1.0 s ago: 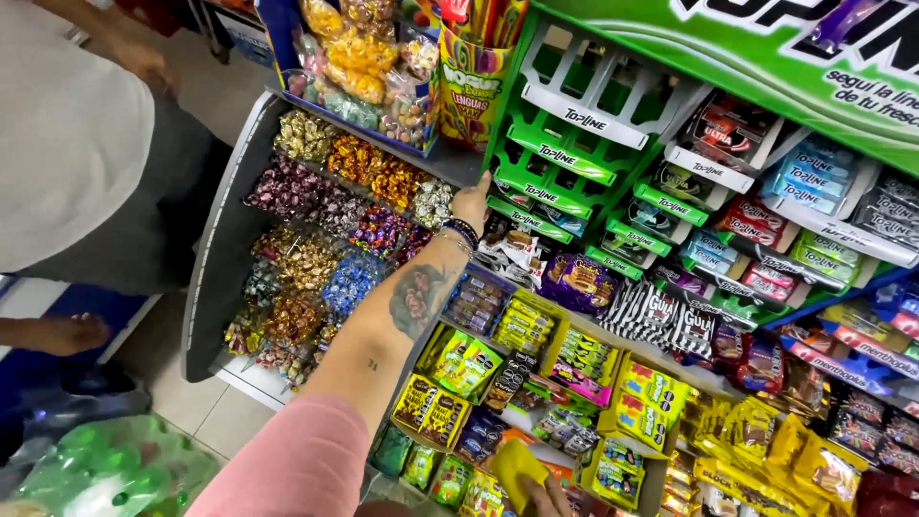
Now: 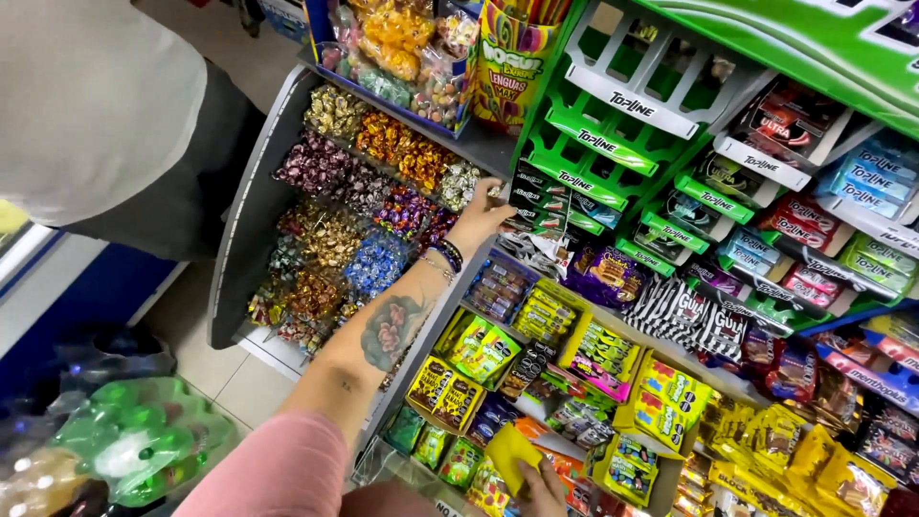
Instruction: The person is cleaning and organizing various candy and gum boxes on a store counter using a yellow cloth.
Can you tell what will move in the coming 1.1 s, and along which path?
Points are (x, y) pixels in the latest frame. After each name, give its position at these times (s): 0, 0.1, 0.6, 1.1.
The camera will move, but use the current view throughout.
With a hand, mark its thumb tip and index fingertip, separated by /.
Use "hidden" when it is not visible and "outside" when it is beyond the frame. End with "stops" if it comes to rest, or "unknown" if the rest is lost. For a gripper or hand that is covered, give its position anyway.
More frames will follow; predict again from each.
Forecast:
black and green gum box: (538, 201) (538, 202) (512, 297) (382, 418)
yellow cloth: (513, 457) (513, 457) (531, 406) hidden
left hand: (515, 209)/(504, 184) (516, 214)/(516, 162) (482, 316)/(508, 268) (327, 466)/(353, 393)
right hand: (520, 457)/(527, 456) (519, 456)/(526, 452) (529, 442)/(543, 395) (414, 414)/(423, 381)

